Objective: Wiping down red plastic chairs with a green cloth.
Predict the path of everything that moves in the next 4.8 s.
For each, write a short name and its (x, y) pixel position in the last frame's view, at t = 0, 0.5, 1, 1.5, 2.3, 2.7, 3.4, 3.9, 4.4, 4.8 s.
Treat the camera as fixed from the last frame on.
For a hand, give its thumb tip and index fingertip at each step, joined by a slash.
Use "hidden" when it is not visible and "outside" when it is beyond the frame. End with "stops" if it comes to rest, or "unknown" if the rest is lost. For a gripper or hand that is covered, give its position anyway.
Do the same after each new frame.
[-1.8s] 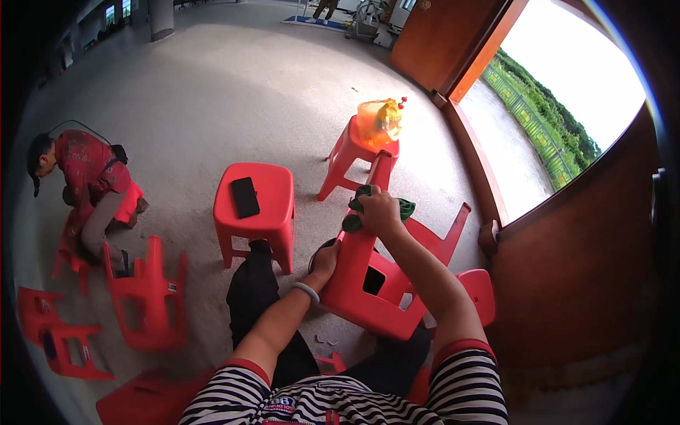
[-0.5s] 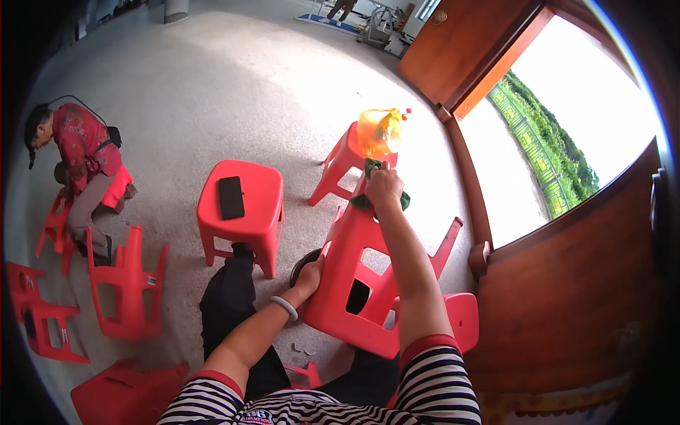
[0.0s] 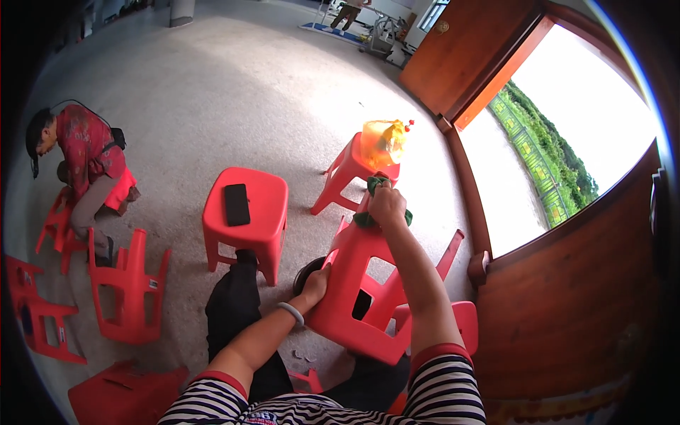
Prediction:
green cloth: (379, 201) (376, 196) (382, 198) (377, 204) (377, 202) (382, 203) (378, 206) (377, 214) (370, 220) (379, 202)
right hand: (373, 194)/(380, 191) (377, 190)/(386, 182) (377, 189)/(387, 181) (374, 199)/(380, 192) (367, 201)/(378, 185) (371, 201)/(384, 182) (373, 201)/(386, 190) (371, 207)/(385, 196) (367, 217)/(380, 204) (372, 196)/(389, 184)

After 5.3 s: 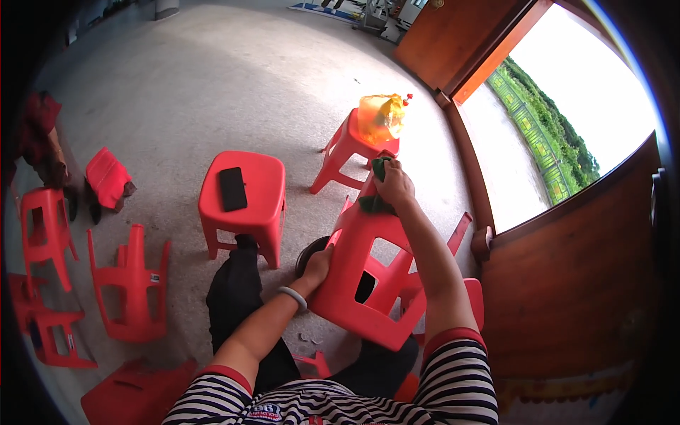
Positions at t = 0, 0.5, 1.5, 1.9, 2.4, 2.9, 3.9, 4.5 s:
green cloth: (379, 185) (370, 195) (396, 179) (398, 179) (395, 181) (385, 206) (385, 212) (367, 223)
right hand: (372, 177)/(383, 163) (366, 191)/(372, 173) (368, 168)/(374, 159) (373, 168)/(378, 161) (369, 168)/(374, 166) (363, 206)/(366, 197) (360, 195)/(379, 181) (352, 229)/(362, 214)

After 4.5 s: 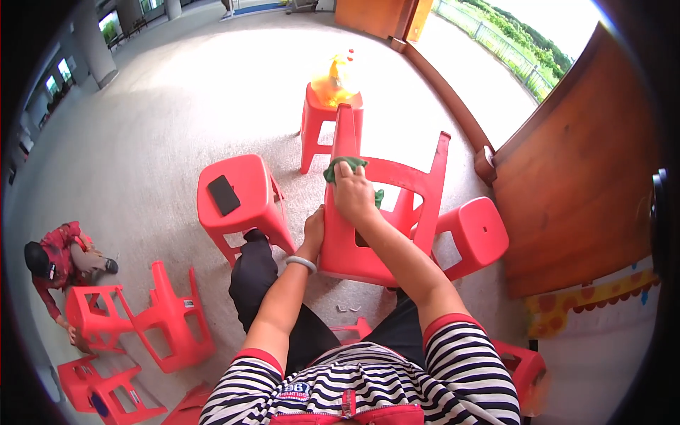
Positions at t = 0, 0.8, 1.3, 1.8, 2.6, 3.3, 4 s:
green cloth: (348, 175) (344, 197) (338, 202) (346, 195) (343, 217) (356, 209) (413, 177)
left hand: (320, 205)/(332, 211) (313, 207)/(325, 213) (311, 206)/(323, 213) (322, 207)/(333, 213) (321, 202)/(316, 209) (343, 204)/(314, 206) (345, 203)/(326, 203)
right hand: (337, 186)/(341, 169) (339, 212)/(346, 192) (338, 218)/(342, 198) (345, 204)/(351, 190) (342, 225)/(348, 215) (364, 200)/(361, 200) (462, 132)/(450, 127)

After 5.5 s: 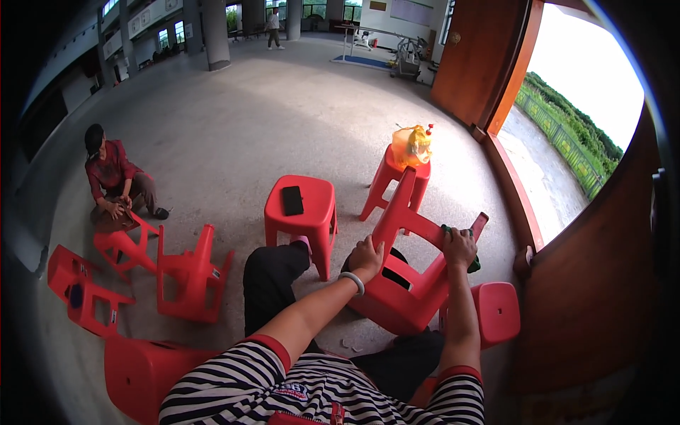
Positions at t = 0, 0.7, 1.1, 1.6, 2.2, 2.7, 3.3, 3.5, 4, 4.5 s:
green cloth: (461, 245) (461, 246) (461, 245) (460, 245) (461, 245) (461, 246) (464, 248) (462, 246) (436, 236) (430, 231)
left hand: (382, 243)/(368, 236) (381, 242)/(367, 237) (382, 242)/(368, 237) (381, 243)/(367, 237) (381, 242)/(367, 237) (381, 242)/(367, 238) (393, 254)/(378, 223) stops
right hand: (448, 234)/(454, 233) (447, 234)/(453, 232) (447, 234)/(454, 232) (447, 234)/(453, 231) (447, 235)/(453, 230) (447, 235)/(453, 231) (447, 235)/(452, 231) (445, 236)/(450, 232) (408, 234)/(409, 231) (405, 230)/(406, 225)

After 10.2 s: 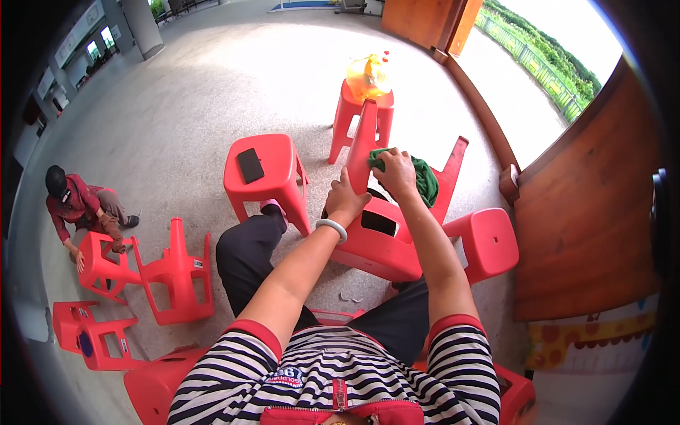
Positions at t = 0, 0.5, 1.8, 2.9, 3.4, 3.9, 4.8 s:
green cloth: (411, 174) (411, 173) (412, 188) (413, 171) (374, 160) (428, 188) (375, 166)
right hand: (375, 171)/(379, 159) (376, 171)/(379, 159) (400, 173)/(399, 169) (400, 163)/(404, 158) (357, 165)/(354, 159) (426, 176)/(432, 170) (358, 160)/(359, 155)

